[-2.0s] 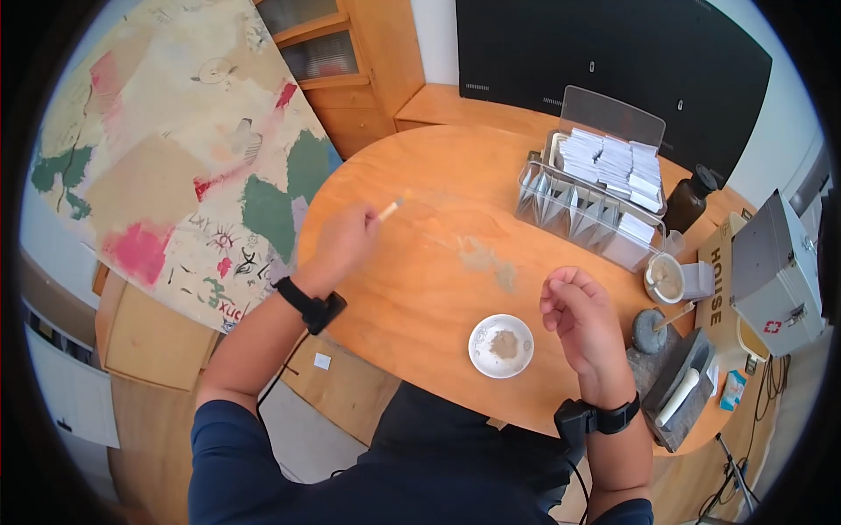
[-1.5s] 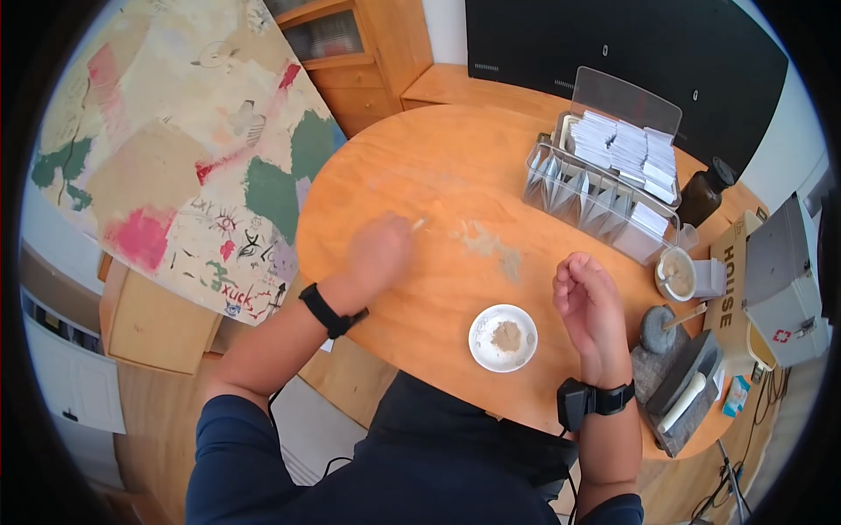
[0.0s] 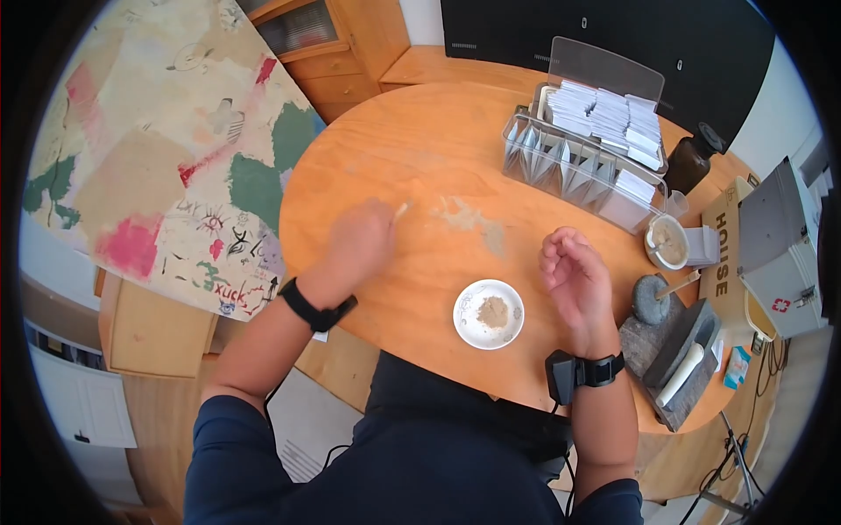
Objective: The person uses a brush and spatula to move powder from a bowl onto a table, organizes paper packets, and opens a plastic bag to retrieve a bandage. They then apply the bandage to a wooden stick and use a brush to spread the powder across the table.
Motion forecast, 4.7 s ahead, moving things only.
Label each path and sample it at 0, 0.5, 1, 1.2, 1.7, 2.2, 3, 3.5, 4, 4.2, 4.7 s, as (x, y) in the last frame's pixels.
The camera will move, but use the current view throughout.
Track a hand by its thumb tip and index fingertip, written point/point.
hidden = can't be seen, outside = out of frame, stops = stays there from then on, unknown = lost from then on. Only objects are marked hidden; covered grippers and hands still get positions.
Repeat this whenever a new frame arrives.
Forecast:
small wooden-handled brush: (398, 213) (414, 191) (411, 200) (424, 190) (417, 203) (435, 216) (411, 224) (427, 211) (470, 208) (484, 211) (553, 263)
left hand: (390, 226)/(386, 227) (401, 209)/(398, 210) (410, 205)/(407, 206) (416, 199)/(414, 197) (402, 206)/(403, 202) (416, 215)/(415, 218) (403, 238)/(401, 238) (413, 226)/(411, 227) (476, 219)/(477, 220) (486, 231)/(486, 230) (492, 349)/(513, 289)
right hand: (568, 239)/(559, 239) (572, 238)/(562, 237) (579, 236)/(567, 235) (582, 236)/(567, 236) (577, 236)/(560, 238) (574, 238)/(560, 239) (573, 240)/(560, 240) (565, 237)/(552, 240) (478, 249)/(477, 258) (499, 248)/(499, 260) (566, 289)/(572, 296)

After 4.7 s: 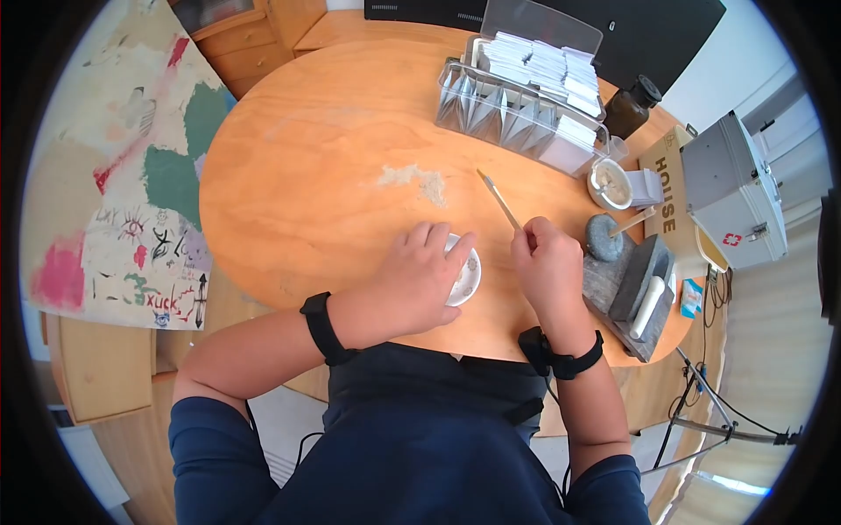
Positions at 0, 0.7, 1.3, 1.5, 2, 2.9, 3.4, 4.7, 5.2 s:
small wooden-handled brush: (506, 209) (485, 212) (442, 232) (384, 227) (365, 218) (407, 199) (401, 216) (458, 235) (486, 229)
shallow white bowl with powder: (447, 269) (322, 206) (288, 201) (288, 202) (288, 206) (292, 205) (295, 204) (333, 217) (379, 244)
left hand: (455, 306)/(468, 239) (336, 239)/(327, 169) (301, 231)/(286, 162) unknown
right hand: (523, 233)/(529, 240) (506, 229)/(510, 234) (462, 251)/(465, 252) (409, 244)/(413, 246) (388, 232)/(395, 234) (405, 209)/(411, 212) (432, 230)/(433, 231) (493, 254)/(494, 254) (512, 251)/(517, 254)

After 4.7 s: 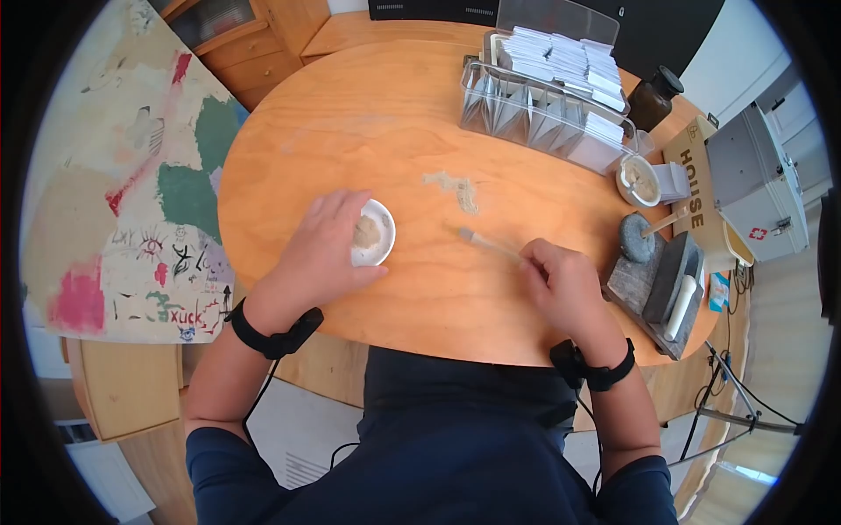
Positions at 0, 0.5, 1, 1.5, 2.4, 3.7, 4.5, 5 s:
small wooden-handled brush: (494, 245) (522, 238) (560, 218) (520, 195) (481, 175) (344, 135) (305, 143) (288, 157)
shallow white bowl with powder: (363, 232) (413, 258) (455, 269) (472, 271) stops
left hand: (375, 267)/(369, 194) (420, 294)/(427, 221) (460, 303)/(477, 236) (414, 163)/(409, 138) (279, 123)/(284, 129) (322, 148)/(318, 150) (294, 154)/(293, 152) (266, 160)/(266, 162)
right hand: (531, 264)/(531, 263) (549, 260)/(555, 262) (565, 244)/(573, 249) (552, 208)/(555, 209) (517, 180)/(518, 181) (532, 206)/(525, 206) (543, 201)/(539, 202) (537, 202)/(533, 203)

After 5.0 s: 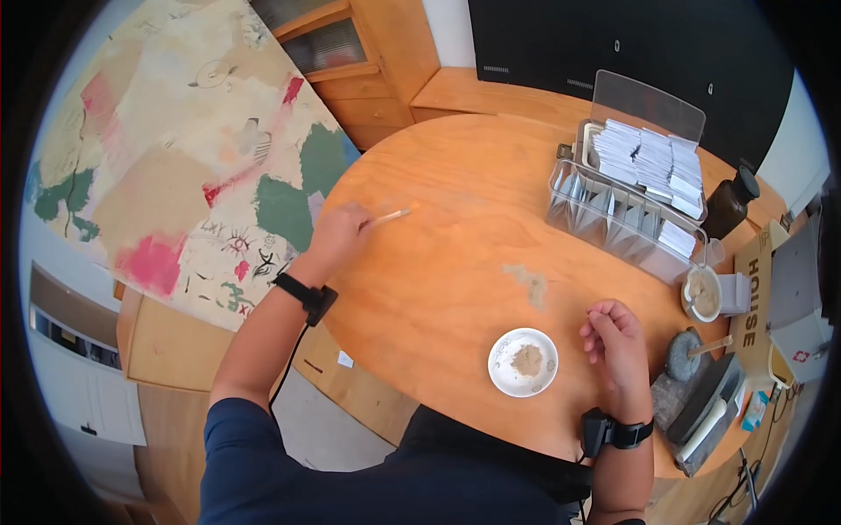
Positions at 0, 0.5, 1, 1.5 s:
small wooden-handled brush: (384, 218) (396, 183) (427, 200) (428, 185)
left hand: (363, 216)/(363, 218) (386, 194)/(385, 195) (410, 200)/(408, 203) (416, 186)/(415, 187)
right hand: (594, 312)/(591, 313) (587, 316)/(584, 317) (585, 319)/(581, 318) (579, 321)/(574, 320)

